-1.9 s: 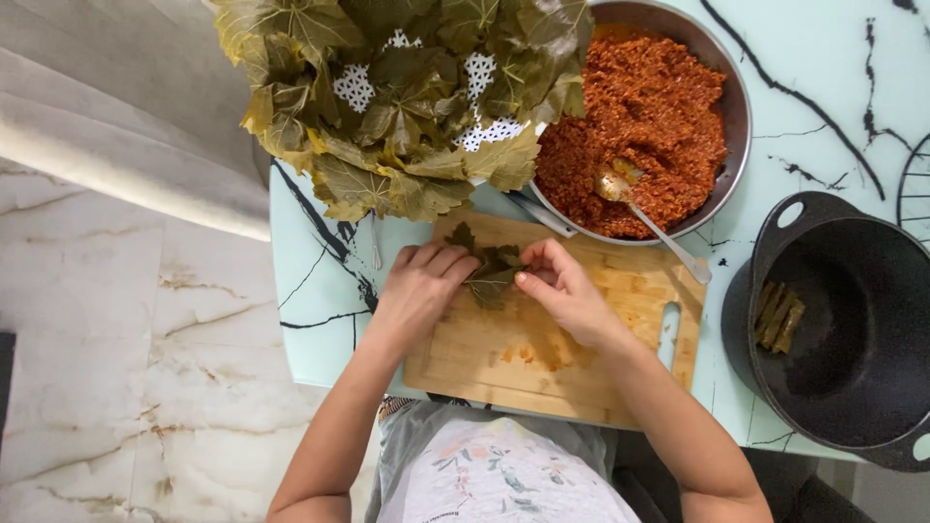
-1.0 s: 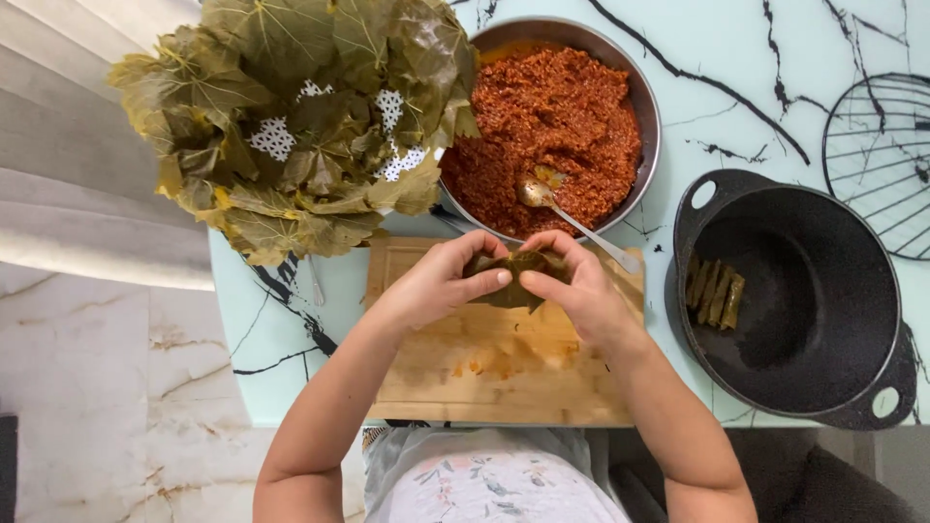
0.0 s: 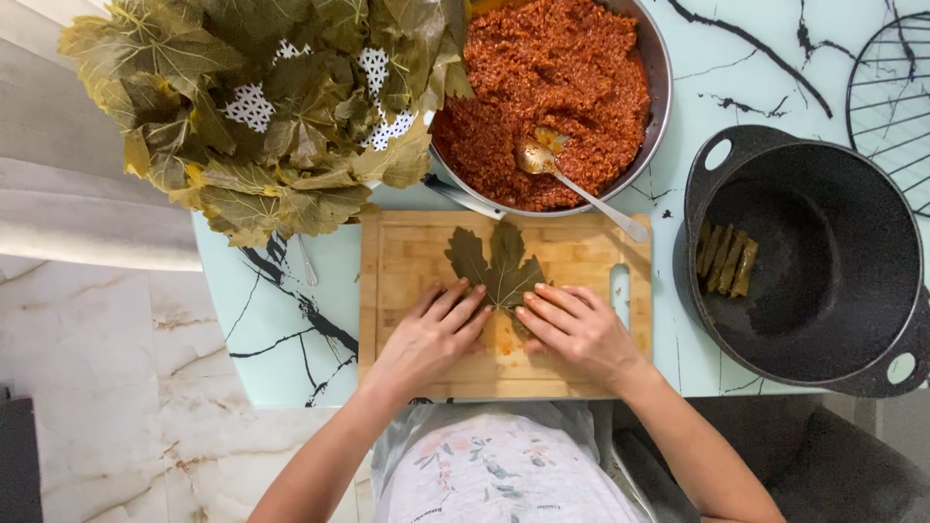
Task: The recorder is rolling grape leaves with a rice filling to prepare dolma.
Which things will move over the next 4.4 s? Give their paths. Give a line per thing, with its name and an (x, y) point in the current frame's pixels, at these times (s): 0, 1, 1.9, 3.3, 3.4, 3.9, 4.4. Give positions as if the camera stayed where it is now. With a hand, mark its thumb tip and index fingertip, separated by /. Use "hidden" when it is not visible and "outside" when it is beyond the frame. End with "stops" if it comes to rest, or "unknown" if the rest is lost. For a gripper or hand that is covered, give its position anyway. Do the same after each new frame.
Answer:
left hand: (481, 346)/(483, 307) (495, 307)/(508, 274) (496, 247)/(481, 226) (445, 258)/(470, 235) (443, 270)/(465, 239) (506, 319)/(518, 296) (515, 303)/(507, 293)
right hand: (530, 342)/(522, 313) (530, 286)/(526, 244) (515, 244)/(523, 222) (539, 259)/(506, 230) (548, 262)/(525, 235) (526, 331)/(536, 301) (517, 316)/(531, 300)

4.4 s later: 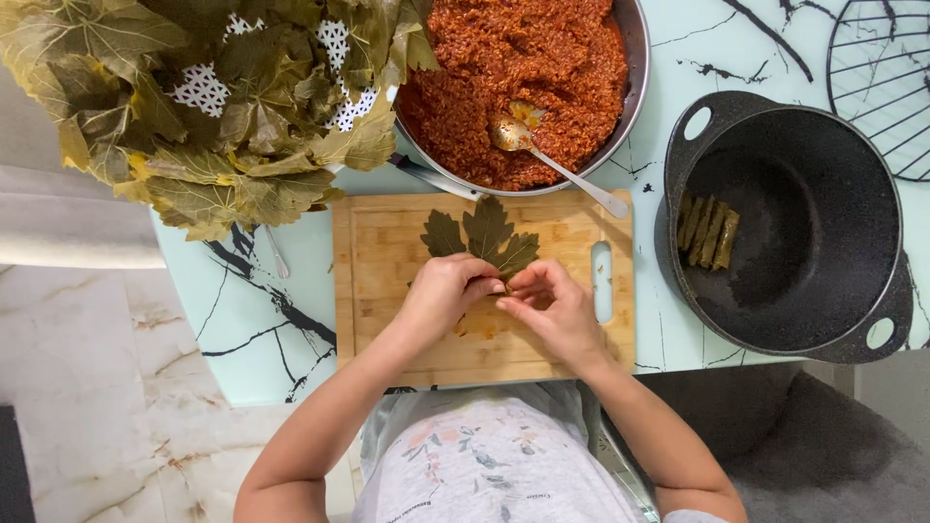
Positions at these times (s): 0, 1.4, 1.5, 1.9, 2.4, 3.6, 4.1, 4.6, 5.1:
green grape leaf: (484, 247) (480, 258) (481, 252) (488, 248) (476, 262) (499, 251) (498, 253) (501, 255) (488, 261)
left hand: (499, 286)/(492, 276) (480, 342)/(496, 307) (472, 323)/(492, 292) (474, 290)/(496, 264) (432, 308)/(454, 284) (490, 286)/(477, 273) (490, 282)/(476, 269) (491, 282)/(482, 271) (469, 271)/(470, 257)
right hand: (502, 299)/(516, 283) (534, 300)/(516, 274) (540, 302)/(523, 280) (547, 207)/(562, 207) (523, 267)/(497, 252) (511, 324)/(496, 298) (506, 321)/(492, 296) (501, 337)/(510, 325) (569, 289)/(569, 284)

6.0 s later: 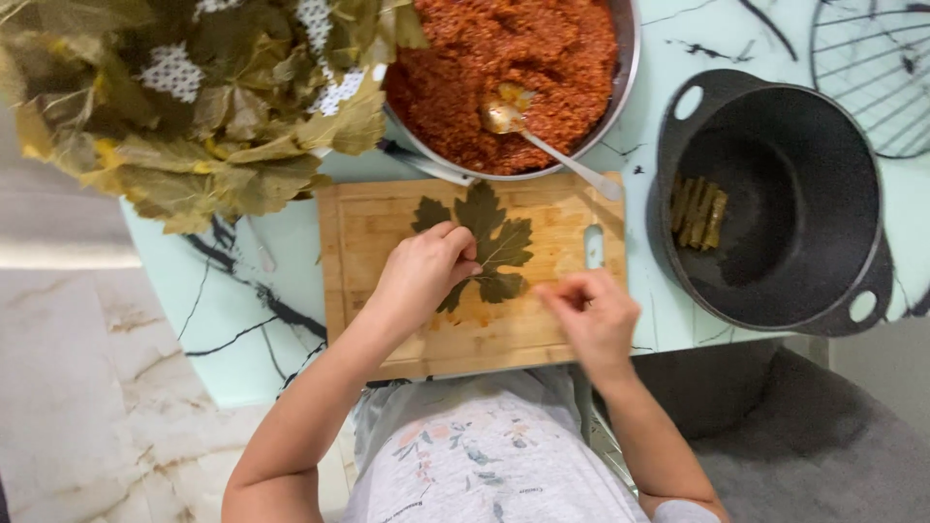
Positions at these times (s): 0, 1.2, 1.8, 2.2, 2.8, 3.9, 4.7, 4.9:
green grape leaf: (485, 244) (461, 252) (461, 252) (461, 252) (471, 237) stops
metal spoon: (546, 148) (541, 136) (537, 159) (549, 218) (548, 276) (537, 146) stops
spoonful of red rice filling: hidden hidden (455, 147) (472, 206) (482, 256) (467, 266) stops
left hand: (476, 268)/(462, 255) (404, 219)/(443, 173) (400, 220)/(433, 171) (419, 236)/(419, 212) (468, 283)/(470, 258) (458, 282)/(463, 257) (452, 294)/(459, 256) (466, 285)/(463, 262)
right hand: (541, 289)/(558, 294) (566, 168)/(568, 143) (595, 160)/(571, 159) (630, 224)/(609, 223) (594, 286)/(579, 276) (474, 280)/(470, 246) (481, 285)/(480, 254) (479, 282)/(479, 257)

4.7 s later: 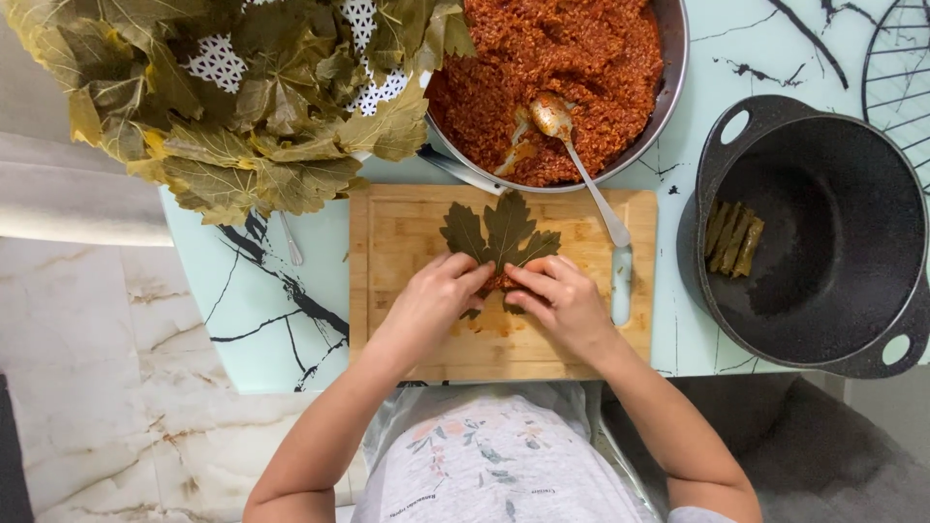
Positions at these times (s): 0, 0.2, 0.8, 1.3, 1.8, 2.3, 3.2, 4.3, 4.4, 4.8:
green grape leaf: (500, 244) (501, 244) (503, 245) (498, 261) (495, 247) (488, 258) (494, 248) (495, 252) (496, 252) (502, 243)
left hand: (478, 306)/(489, 268) (493, 298)/(492, 275) (501, 293)/(500, 268) (464, 268)/(474, 248) (469, 306)/(482, 271) (442, 275)/(431, 258) (430, 277)/(446, 249) (496, 323)/(502, 311) (498, 323)/(505, 305) (498, 279)/(498, 269)
right hand: (508, 299)/(510, 268) (506, 297)/(508, 271) (528, 279)/(524, 272) (556, 174)/(543, 150) (498, 301)/(496, 269) (508, 280)/(511, 262) (483, 297)/(484, 270) (562, 276)/(547, 260) (563, 277)/(547, 259) (523, 304)/(528, 267)

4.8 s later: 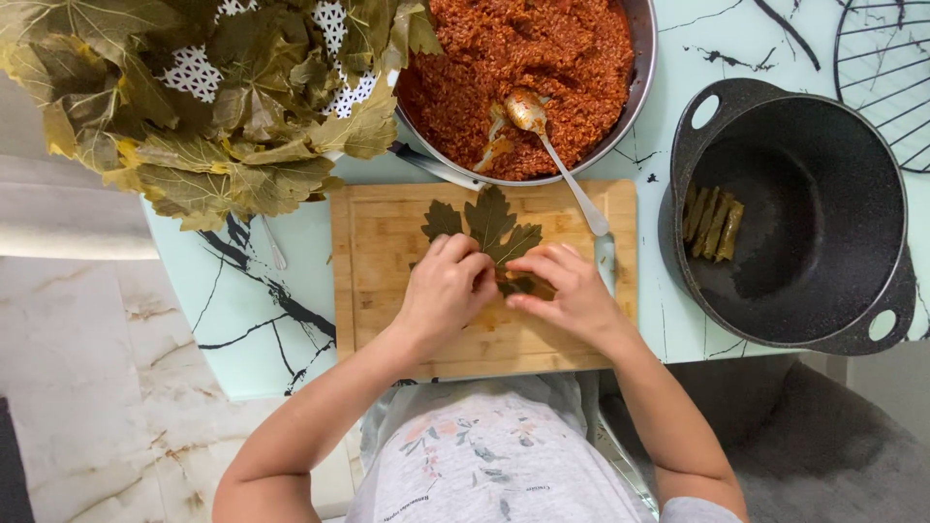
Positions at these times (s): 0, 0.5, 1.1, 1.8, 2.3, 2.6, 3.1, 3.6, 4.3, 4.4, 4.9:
green grape leaf: (490, 240) (491, 243) (477, 238) (488, 234) (475, 233) (474, 252) (480, 238) stops
left hand: (487, 276)/(487, 265) (477, 260)/(482, 245) (501, 298)/(500, 273) (491, 274)/(492, 263) (486, 295)/(494, 286) (429, 267)/(451, 238) (461, 298)/(459, 283) (427, 250)/(438, 220) (446, 282)/(431, 270) (457, 267)/(443, 261) (468, 283)/(471, 248)
right hand: (513, 300)/(517, 263) (532, 300)/(524, 283) (504, 247)/(513, 236) (514, 277)/(508, 261) (509, 255)/(512, 249) (513, 247)/(507, 235) (514, 264)/(499, 254) (494, 276)/(471, 261) (495, 274)/(467, 268) (492, 270)/(468, 267) (497, 243)/(484, 235)

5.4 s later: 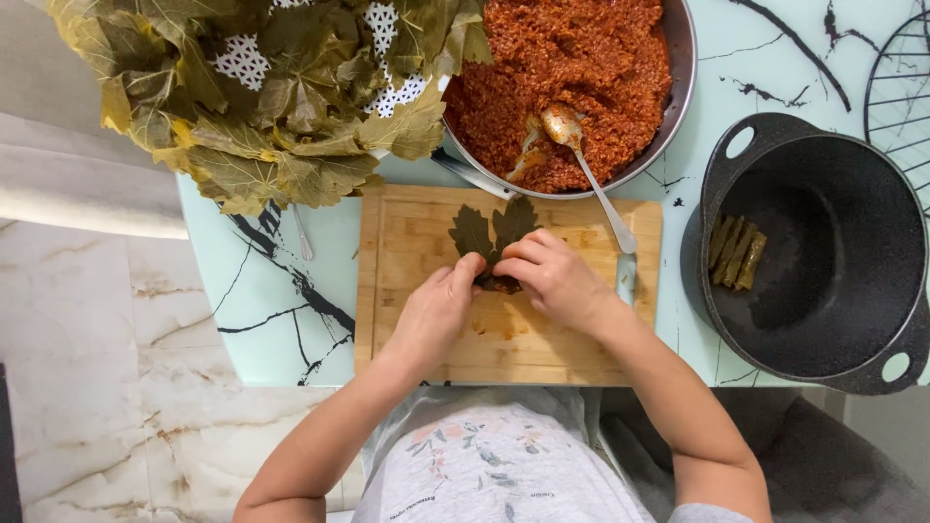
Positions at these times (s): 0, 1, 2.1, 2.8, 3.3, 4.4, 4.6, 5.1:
green grape leaf: (493, 243) (490, 242) (507, 243) (497, 264) (488, 252) (495, 256) (497, 251) (502, 245)
left hand: (468, 293)/(478, 263) (468, 302)/(484, 277) (511, 269)/(533, 251) (507, 252)/(510, 247) (417, 260)/(436, 229) (479, 230)/(485, 228) (447, 242)/(452, 223) (483, 307)/(491, 267)
right hand: (522, 279)/(501, 268) (523, 280)/(498, 266) (573, 276)/(573, 259) (536, 282)/(524, 267) (518, 265)/(522, 259) (527, 259)/(515, 238) (523, 293)/(522, 278) (509, 301)/(516, 278)

